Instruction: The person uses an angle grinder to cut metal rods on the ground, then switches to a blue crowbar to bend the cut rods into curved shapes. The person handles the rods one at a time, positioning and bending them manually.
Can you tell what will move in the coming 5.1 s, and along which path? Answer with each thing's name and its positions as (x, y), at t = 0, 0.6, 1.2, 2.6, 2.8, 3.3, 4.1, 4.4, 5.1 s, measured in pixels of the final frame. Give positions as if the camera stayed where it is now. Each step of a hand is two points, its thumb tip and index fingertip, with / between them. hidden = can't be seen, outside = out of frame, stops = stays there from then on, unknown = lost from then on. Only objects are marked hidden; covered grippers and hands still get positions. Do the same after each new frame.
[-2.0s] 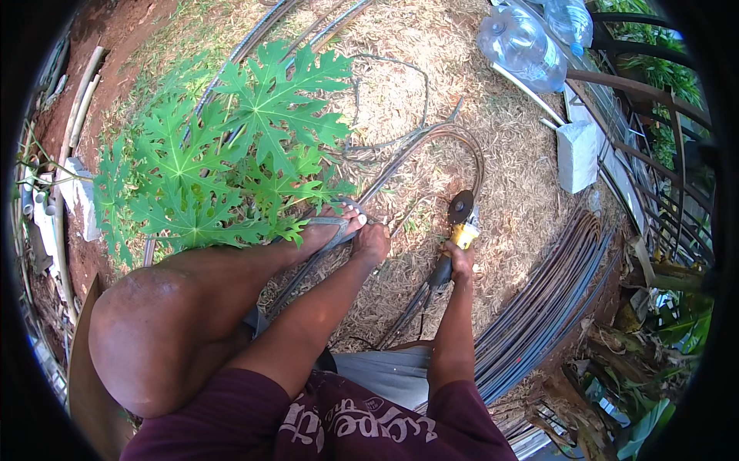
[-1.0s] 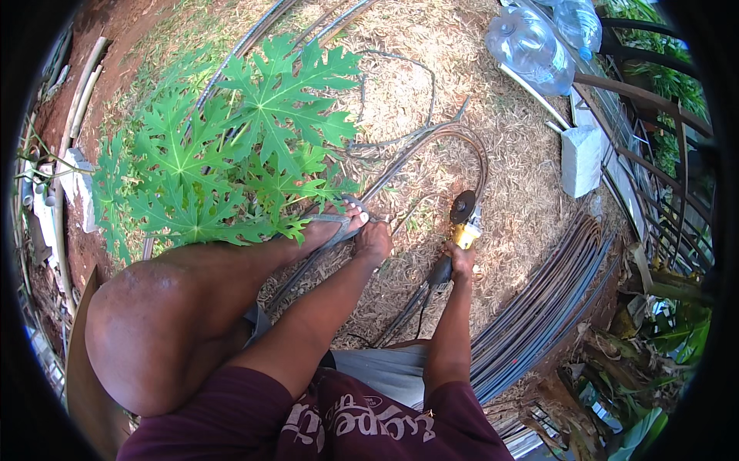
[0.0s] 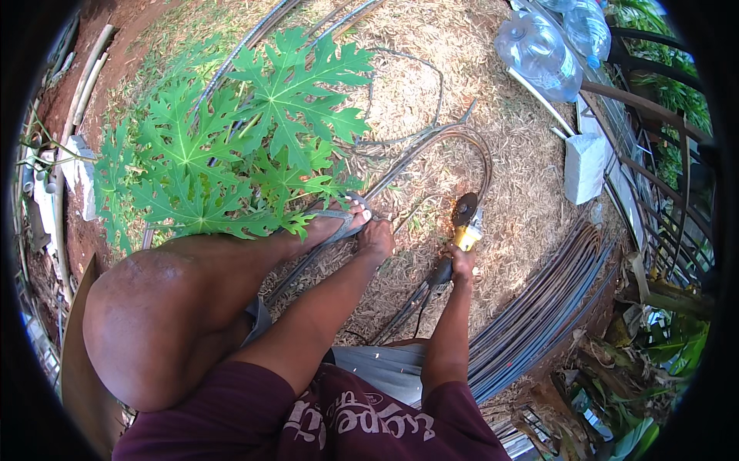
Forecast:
yellow and black angle grinder: (464, 239) (464, 238) (463, 238) (464, 236) (465, 237) (464, 238) (487, 269) (490, 273) (479, 198)
left hand: (388, 233)/(385, 230) (389, 233)/(385, 232) (388, 234)/(386, 233) (388, 238)/(387, 233) (389, 235)/(387, 232) (389, 236)/(388, 234) (473, 140)/(469, 128) (489, 123)/(485, 105) (420, 167)/(419, 144)
right hand: (449, 244)/(454, 241) (449, 243)/(456, 239) (448, 242)/(454, 239) (449, 240)/(457, 234) (448, 244)/(454, 239) (448, 244)/(455, 239) (473, 265)/(477, 263) (475, 270)/(481, 270) (463, 198)/(470, 195)

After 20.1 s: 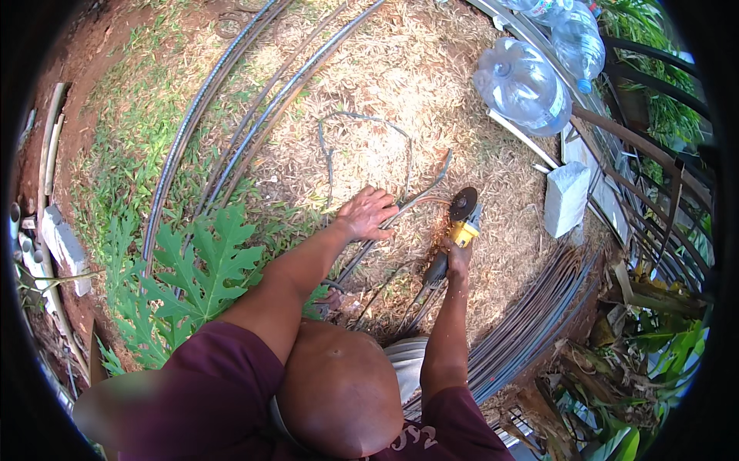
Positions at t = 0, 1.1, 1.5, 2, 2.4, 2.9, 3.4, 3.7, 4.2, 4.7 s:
yellow and black angle grinder: (462, 235) (464, 231) (462, 236) (462, 237) (459, 236) (456, 236) (453, 237) (448, 248) (457, 236) (459, 232)
right hand: (443, 240)/(453, 233) (445, 238)/(455, 230) (444, 241)/(455, 231) (444, 241)/(454, 234) (441, 241)/(451, 235) (438, 240)/(449, 233) (434, 244)/(447, 235) (431, 251)/(443, 243) (440, 240)/(449, 235) (443, 237)/(453, 232)

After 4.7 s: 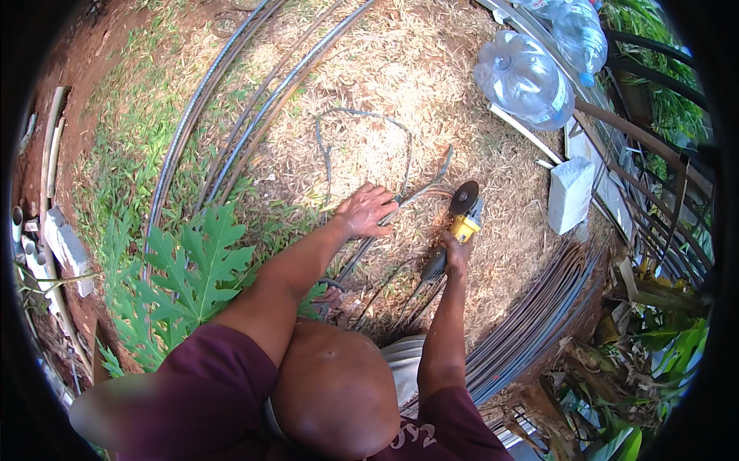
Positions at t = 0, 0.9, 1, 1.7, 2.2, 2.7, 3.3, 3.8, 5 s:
yellow and black angle grinder: (462, 229) (465, 225) (463, 223) (463, 222) (463, 222) (463, 221) (463, 219) (484, 256) (465, 353)
left hand: (392, 228)/(389, 209) (393, 227)/(390, 207) (393, 227)/(390, 207) (393, 227)/(391, 205) (393, 227)/(391, 206) (393, 227)/(391, 205) (393, 228)/(392, 204) (393, 228)/(388, 204) (423, 367)/(408, 343)
right hand: (445, 234)/(456, 229) (446, 230)/(456, 224) (446, 229)/(456, 224) (445, 228)/(455, 223) (444, 228)/(453, 223) (444, 227)/(453, 223) (445, 225)/(454, 220) (465, 252)/(467, 252) (454, 345)/(452, 344)

